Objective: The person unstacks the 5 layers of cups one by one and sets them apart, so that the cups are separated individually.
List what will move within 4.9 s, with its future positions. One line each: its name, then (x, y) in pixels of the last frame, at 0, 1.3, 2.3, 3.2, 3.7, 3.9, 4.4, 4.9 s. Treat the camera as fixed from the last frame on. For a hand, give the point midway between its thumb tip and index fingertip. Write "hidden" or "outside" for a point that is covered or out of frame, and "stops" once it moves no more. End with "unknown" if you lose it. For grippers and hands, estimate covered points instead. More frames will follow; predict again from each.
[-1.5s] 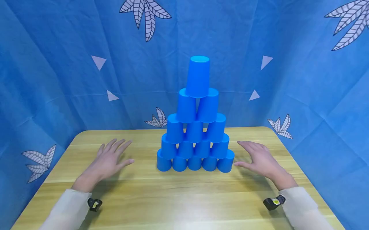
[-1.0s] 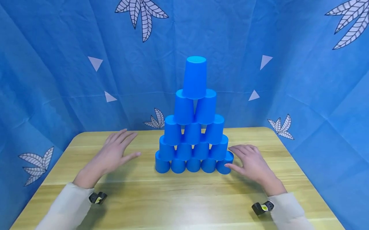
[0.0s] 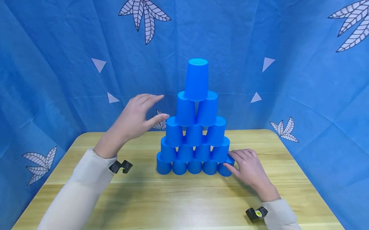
blue plastic cup: (197, 80) (203, 87) (194, 84) (144, 111) (141, 128) (142, 132) (142, 142) (144, 146)
left hand: (166, 107) (212, 70) (198, 65) (143, 97) (140, 116) (141, 121) (142, 132) (143, 136)
right hand: (227, 159) (233, 165) stops

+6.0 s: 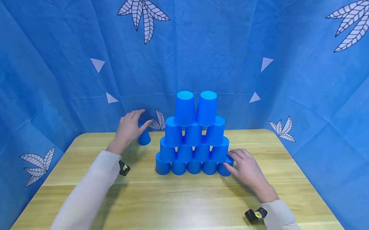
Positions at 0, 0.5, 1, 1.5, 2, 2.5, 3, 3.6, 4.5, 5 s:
blue plastic cup: (184, 108) (184, 108) (184, 108) (184, 108) (184, 109) (173, 106) (150, 106) (133, 116) (125, 129) (129, 135)
left hand: (149, 116) (162, 107) (173, 99) (187, 96) (191, 98) (178, 95) (153, 95) (135, 107) (127, 122) (130, 128)

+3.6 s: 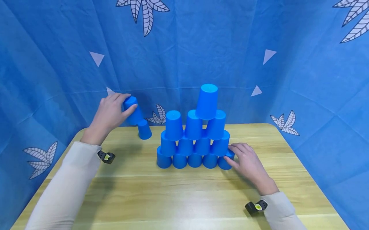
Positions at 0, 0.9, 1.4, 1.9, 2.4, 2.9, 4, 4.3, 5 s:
blue plastic cup: (133, 111) (126, 123) (130, 129) (133, 130) stops
left hand: (135, 101) (128, 117) (131, 123) (135, 124) (135, 123) (141, 116) (186, 98) (201, 95) (215, 92)

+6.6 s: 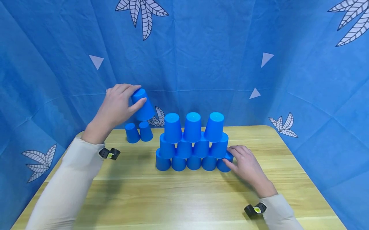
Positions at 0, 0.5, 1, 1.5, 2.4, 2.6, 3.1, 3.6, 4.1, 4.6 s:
blue plastic cup: (142, 105) (130, 115) (119, 123) (115, 130) (119, 133) stops
left hand: (144, 94) (132, 105) (121, 115) (117, 123) (121, 128) (121, 127) (121, 127) (121, 126) (126, 121) (138, 118)

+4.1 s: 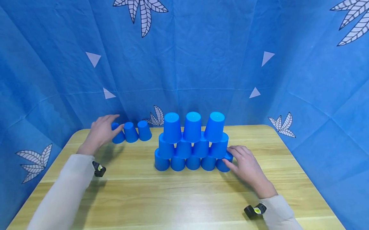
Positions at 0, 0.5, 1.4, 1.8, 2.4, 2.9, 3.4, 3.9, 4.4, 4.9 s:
blue plastic cup: (172, 128) (172, 128) (172, 128) (172, 128) (160, 126) (135, 127) (115, 133) (103, 137) (97, 138) (99, 136)
left hand: (124, 120) (136, 117) (164, 117) (176, 120) (164, 117) (138, 119) (117, 125) (105, 129) (100, 129) (101, 128)

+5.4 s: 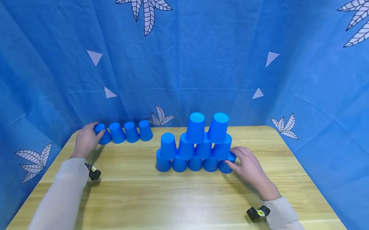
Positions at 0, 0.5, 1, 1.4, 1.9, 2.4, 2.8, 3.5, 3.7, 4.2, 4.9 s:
blue plastic cup: (195, 128) (195, 128) (195, 128) (195, 128) (195, 128) (195, 128) (195, 128) (183, 125) (171, 122) (144, 121) (112, 137)
left hand: (104, 126) (104, 125) (112, 120) (133, 116) (167, 115) (190, 117) (199, 119) (188, 115) (175, 112) (147, 111) (114, 128)

